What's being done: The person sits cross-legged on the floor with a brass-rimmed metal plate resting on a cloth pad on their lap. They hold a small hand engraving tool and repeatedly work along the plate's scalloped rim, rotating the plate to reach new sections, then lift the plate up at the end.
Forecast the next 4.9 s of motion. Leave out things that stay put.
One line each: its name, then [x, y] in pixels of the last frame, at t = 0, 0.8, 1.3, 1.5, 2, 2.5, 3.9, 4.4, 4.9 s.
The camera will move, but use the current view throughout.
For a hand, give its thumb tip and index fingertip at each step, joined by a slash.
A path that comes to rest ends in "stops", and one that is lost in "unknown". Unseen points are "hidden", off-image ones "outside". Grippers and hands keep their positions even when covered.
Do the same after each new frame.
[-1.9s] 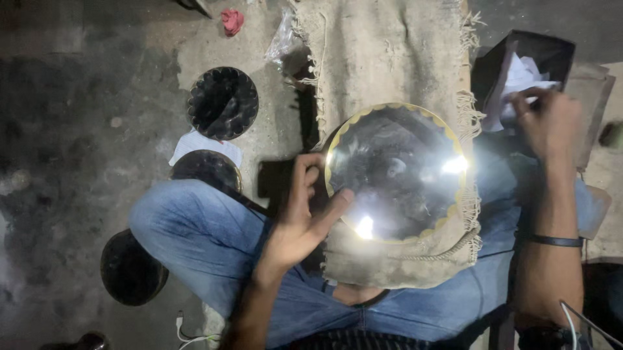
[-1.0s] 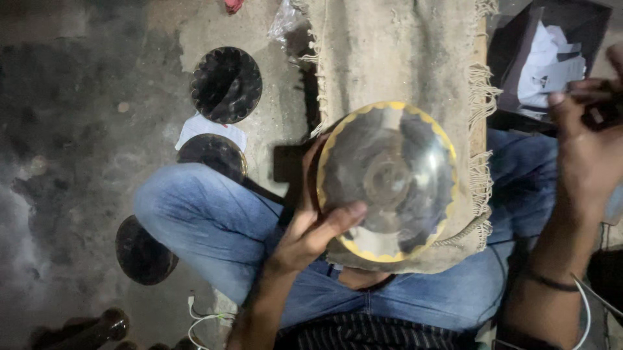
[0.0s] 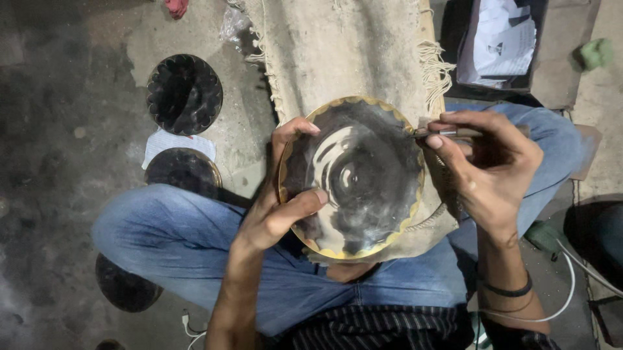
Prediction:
dark metal plate with scalloped brass rim: [351, 178] [350, 175] [347, 172] [346, 171] [346, 173] [345, 182] [336, 180] [340, 195] [345, 197]
slim hand engraving tool: [469, 131] [468, 137] [464, 137] [462, 137] [473, 130] [459, 150] [437, 162] [437, 144] [444, 142]
left hand: [320, 204]/[313, 129] [322, 196]/[308, 126] [317, 192]/[299, 128] [315, 190]/[297, 129] [313, 194]/[295, 137] [315, 209]/[294, 160] [318, 209]/[284, 164] [320, 256]/[287, 192] [343, 302]/[292, 205]
right hand: [434, 136]/[448, 116] [434, 131]/[446, 121] [425, 140]/[427, 136] [426, 143]/[428, 139] [436, 138]/[441, 114] [431, 145]/[441, 131] [413, 164]/[418, 151] [417, 148]/[422, 138] [412, 145]/[421, 128]

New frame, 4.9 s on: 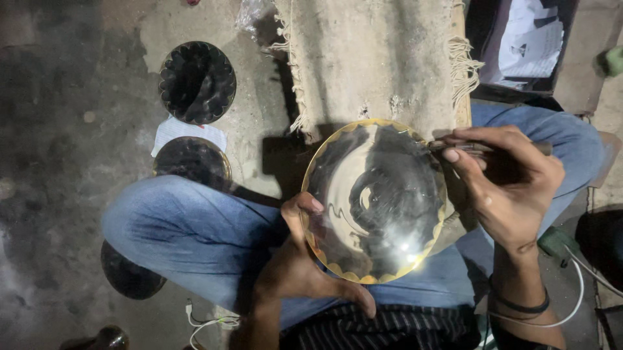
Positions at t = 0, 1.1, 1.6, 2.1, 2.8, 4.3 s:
slim hand engraving tool: [487, 148] [482, 133] [502, 134] [489, 149] [492, 139] [493, 145]
left hand: [367, 309]/[318, 206] [374, 291]/[319, 206] [378, 290]/[318, 220] [391, 294]/[328, 227] [390, 294]/[330, 229] [398, 282]/[331, 229]
right hand: [451, 149]/[462, 131] [451, 151]/[446, 143] [462, 143]/[468, 129] [451, 149]/[461, 138] [451, 150]/[450, 138] [451, 150]/[457, 145]

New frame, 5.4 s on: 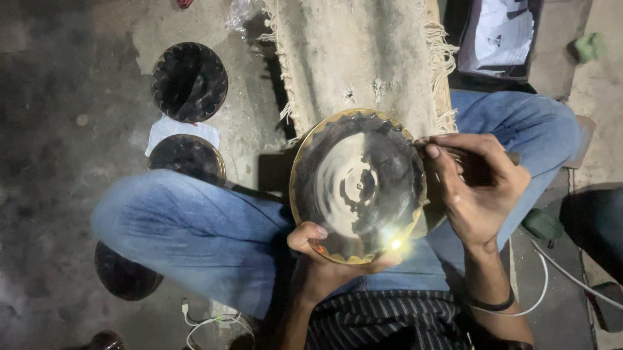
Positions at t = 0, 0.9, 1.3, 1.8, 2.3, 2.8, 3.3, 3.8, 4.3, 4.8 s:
dark metal plate with scalloped brass rim: [358, 186] [353, 198] [353, 194] [352, 198] [354, 198] [354, 193] [354, 193] [353, 195] [352, 195] [353, 190]
slim hand engraving tool: [465, 151] [464, 183] [466, 185] [465, 177] [478, 209] [468, 200] [475, 204] [468, 210] [469, 216] [472, 226]
left hand: [392, 260]/[327, 233] [375, 268]/[307, 212] [376, 261]/[309, 215] [375, 266]/[312, 218] [374, 259]/[382, 275] [387, 266]/[337, 227] [381, 261]/[313, 222] [383, 258]/[317, 232] [388, 264]/[322, 233] [389, 251]/[349, 245]
right hand: [434, 145]/[442, 142] [433, 175]/[445, 164] [433, 176]/[442, 173] [432, 191]/[431, 179] [446, 196]/[454, 192] [441, 187]/[448, 184] [438, 209]/[438, 200] [439, 199]/[447, 195] [436, 204]/[441, 201] [441, 211]/[449, 205]

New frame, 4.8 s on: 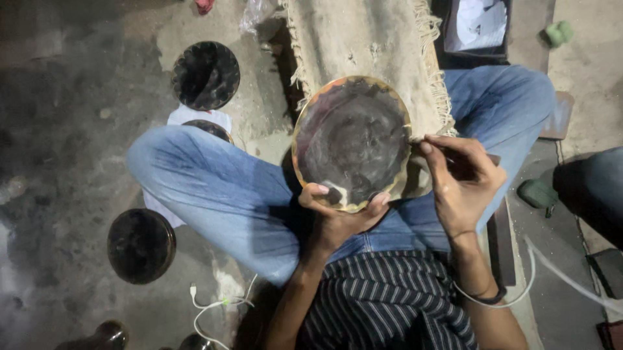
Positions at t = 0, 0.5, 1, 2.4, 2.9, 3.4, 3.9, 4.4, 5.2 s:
slim hand engraving tool: [455, 151] [451, 154] [449, 154] [461, 126] [451, 119] [449, 118] [449, 108] [451, 138] [448, 115]
left hand: [387, 204]/[350, 186] [390, 203]/[334, 185] [391, 204]/[339, 184] [386, 215]/[346, 188] [388, 214]/[315, 171] [386, 215]/[320, 178] [382, 208]/[307, 178] [385, 213]/[303, 174] [382, 212]/[293, 161]
right hand: [428, 142]/[434, 136] [424, 142]/[432, 140] [420, 147]/[426, 140] [433, 122]/[439, 118] [424, 116]/[430, 106] [421, 116]/[424, 111] [420, 124]/[416, 113] [428, 134]/[432, 132] [418, 120]/[418, 115]

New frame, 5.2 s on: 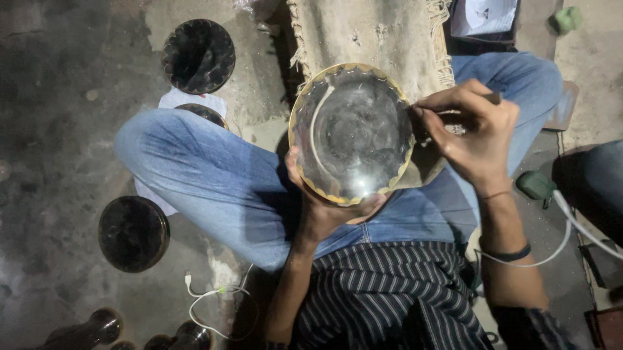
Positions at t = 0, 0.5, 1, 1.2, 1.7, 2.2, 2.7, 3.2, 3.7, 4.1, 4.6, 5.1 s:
slim hand engraving tool: [455, 103] [458, 99] [453, 125] [455, 123] [456, 118] [471, 120] [458, 130] [459, 125] [466, 128] [457, 141] [455, 143] [456, 138]
left hand: [382, 203]/[291, 150] [382, 202]/[297, 159] [384, 202]/[302, 162] [384, 200]/[302, 159] [382, 202]/[349, 183] [387, 200]/[313, 175] [394, 203]/[343, 180] [394, 200]/[321, 180] [397, 197]/[367, 175] [403, 192]/[358, 174] [402, 195]/[369, 180] [393, 196]/[362, 181]
right hand: [422, 108]/[424, 103] [423, 112]/[426, 97] [427, 118]/[433, 116] [428, 114]/[433, 117] [427, 124]/[426, 114] [442, 116]/[449, 104] [432, 123]/[440, 113] [429, 128]/[429, 119] [436, 124]/[444, 111] [430, 132]/[438, 124] [428, 132]/[436, 128] [425, 147]/[428, 134]

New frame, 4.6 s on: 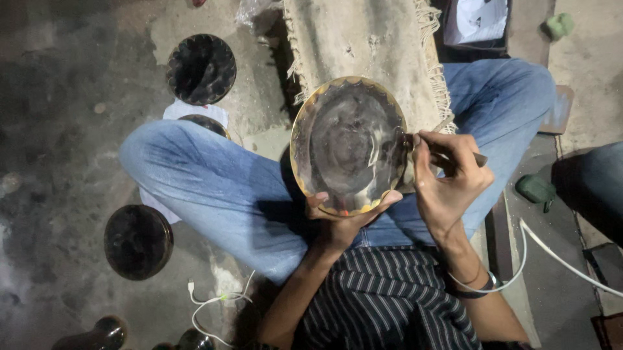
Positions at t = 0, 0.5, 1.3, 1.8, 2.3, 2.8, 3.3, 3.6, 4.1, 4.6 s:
slim hand engraving tool: [445, 149] [446, 143] [451, 128] [447, 122] [443, 117] [444, 113] [444, 106] [459, 127] [447, 119] [447, 114]
left hand: [398, 200]/[363, 186] [390, 201]/[356, 187] [361, 214]/[290, 169] [389, 227]/[325, 173] [388, 224]/[320, 174] [384, 222]/[366, 195] [386, 224]/[326, 178] [390, 217]/[330, 182] [393, 215]/[330, 187] [390, 215]/[330, 190]
right hand: [419, 138]/[426, 134] [416, 153]/[418, 140] [426, 125]/[430, 115] [418, 121]/[425, 112] [415, 116]/[421, 108] [416, 121]/[414, 111] [418, 123]/[415, 116] [431, 124]/[438, 122] [419, 115]/[424, 114] [420, 132]/[417, 118]

